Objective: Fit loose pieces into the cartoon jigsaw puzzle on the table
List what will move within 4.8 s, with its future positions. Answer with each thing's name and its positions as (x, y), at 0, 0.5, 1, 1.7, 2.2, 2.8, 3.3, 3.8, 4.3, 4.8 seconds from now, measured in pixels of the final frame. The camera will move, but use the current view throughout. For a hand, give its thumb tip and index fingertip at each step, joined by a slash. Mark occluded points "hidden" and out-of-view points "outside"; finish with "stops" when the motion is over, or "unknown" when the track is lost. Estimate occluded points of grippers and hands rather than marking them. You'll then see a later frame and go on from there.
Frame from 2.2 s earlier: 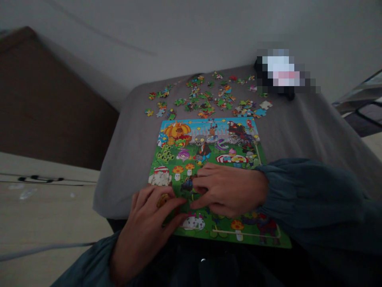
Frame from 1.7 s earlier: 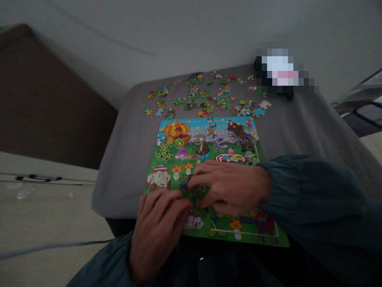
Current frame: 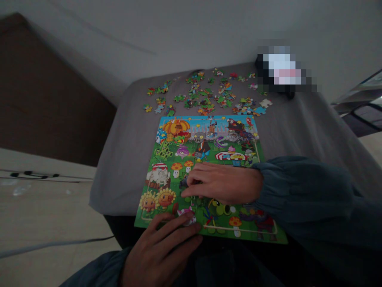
left hand: (192, 245)/(203, 241) (192, 244)/(203, 240) (192, 242)/(201, 241) (190, 245)/(200, 241) (191, 246)/(200, 241) (195, 245)/(205, 240) (172, 219)/(183, 213) (174, 218)/(184, 207) (170, 222)/(183, 213) (181, 234)/(197, 226)
right hand: (200, 192)/(184, 196) (202, 206)/(198, 207) (198, 212)/(199, 206) (193, 201)/(183, 211) (189, 203)/(187, 200) (190, 212)/(190, 208) (190, 182)/(183, 184) (204, 213)/(202, 199) (203, 226)/(204, 204) (206, 223)/(205, 202)

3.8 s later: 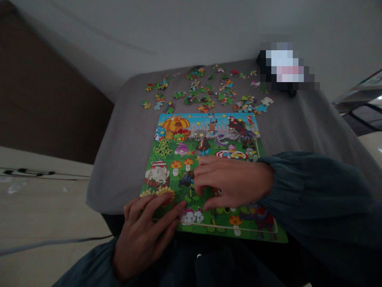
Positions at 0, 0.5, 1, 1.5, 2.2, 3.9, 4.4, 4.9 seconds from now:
left hand: (173, 216)/(184, 206) (170, 221)/(183, 212) (180, 233)/(197, 224) (177, 234)/(194, 225) (176, 232)/(193, 225) unknown
right hand: (205, 212)/(203, 197) (204, 225)/(204, 203) (206, 222)/(205, 201) (199, 224)/(200, 199) (196, 225)/(197, 199) (188, 190)/(186, 190) (217, 127)/(211, 131) (236, 103)/(233, 97)

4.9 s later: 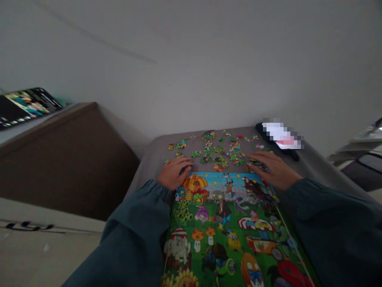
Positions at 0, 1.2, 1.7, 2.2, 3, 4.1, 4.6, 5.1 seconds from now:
left hand: (189, 168)/(193, 165) (173, 156)/(177, 151) (177, 160)/(180, 157) (179, 160)/(183, 156) (227, 155)/(230, 151) (185, 173)/(184, 170) stops
right hand: (250, 166)/(245, 158) (250, 158)/(245, 153) (255, 155)/(253, 151) (262, 152)/(253, 144) (258, 151)/(248, 145) outside outside outside

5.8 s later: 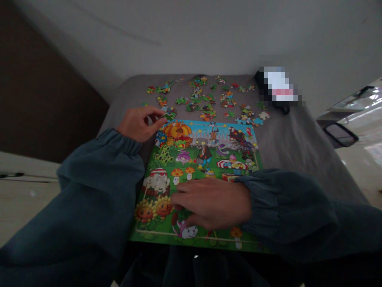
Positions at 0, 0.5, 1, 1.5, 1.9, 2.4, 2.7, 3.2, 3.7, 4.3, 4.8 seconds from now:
left hand: (165, 120)/(165, 116) (162, 209)/(168, 198) (172, 237)/(178, 214) (164, 225)/(181, 212) (170, 226)/(170, 224) (176, 228)/(167, 223) (175, 225)/(169, 203) (170, 222)/(170, 198) (170, 221)/(171, 199) (175, 192)/(185, 171) (186, 124)/(187, 120)
right hand: (185, 230)/(181, 212) (182, 227)/(184, 212) (184, 230)/(187, 212) (185, 230)/(188, 214) (185, 230)/(188, 212) (185, 230)/(188, 212) (185, 229)/(190, 212) (185, 230)/(193, 217) (183, 235)/(189, 215) (194, 194)/(200, 190) (219, 135)/(220, 136)

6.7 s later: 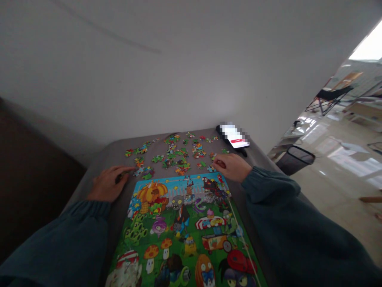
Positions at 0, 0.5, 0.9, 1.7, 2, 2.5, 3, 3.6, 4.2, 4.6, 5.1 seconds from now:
mostly white jigsaw piece: hidden hidden (229, 161) (230, 160) (231, 162) (215, 166) (167, 233) outside outside (131, 268) (131, 268)
left hand: (127, 174)/(134, 169) (130, 174)/(134, 170) (131, 174)/(135, 170) (133, 176)/(136, 171) (133, 176)/(136, 171) (144, 182)/(149, 175) (175, 236)/(176, 221) outside outside/(143, 276) (136, 262)/(150, 249) (131, 268)/(140, 271)
right hand: (215, 164)/(216, 166) (223, 164)/(221, 163) (232, 159)/(227, 157) (229, 164)/(228, 159) (231, 165)/(226, 160) (218, 168)/(219, 166) (177, 232)/(177, 233) (180, 239)/(176, 242) (181, 249)/(170, 247) (180, 284)/(164, 256) (182, 284)/(164, 255)

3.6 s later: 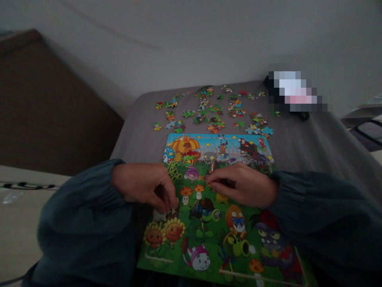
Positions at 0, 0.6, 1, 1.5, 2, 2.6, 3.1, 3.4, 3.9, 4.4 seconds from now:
mostly white jigsaw piece: (169, 212) (166, 209) (170, 196) (170, 196) (170, 188) (168, 184) (168, 188) (169, 193) (169, 194) (170, 197)
left hand: (168, 215)/(179, 216) (169, 210)/(178, 204) (172, 193)/(182, 187) (169, 196)/(176, 200) (168, 189)/(180, 188) (168, 184)/(180, 182) (167, 191)/(178, 186) (167, 194)/(172, 194) (169, 196)/(167, 189) (170, 199)/(165, 179)
right hand: (212, 185)/(206, 187) (213, 193)/(201, 190) (210, 217)/(195, 195) (212, 218)/(194, 194) (212, 215)/(195, 194) stops

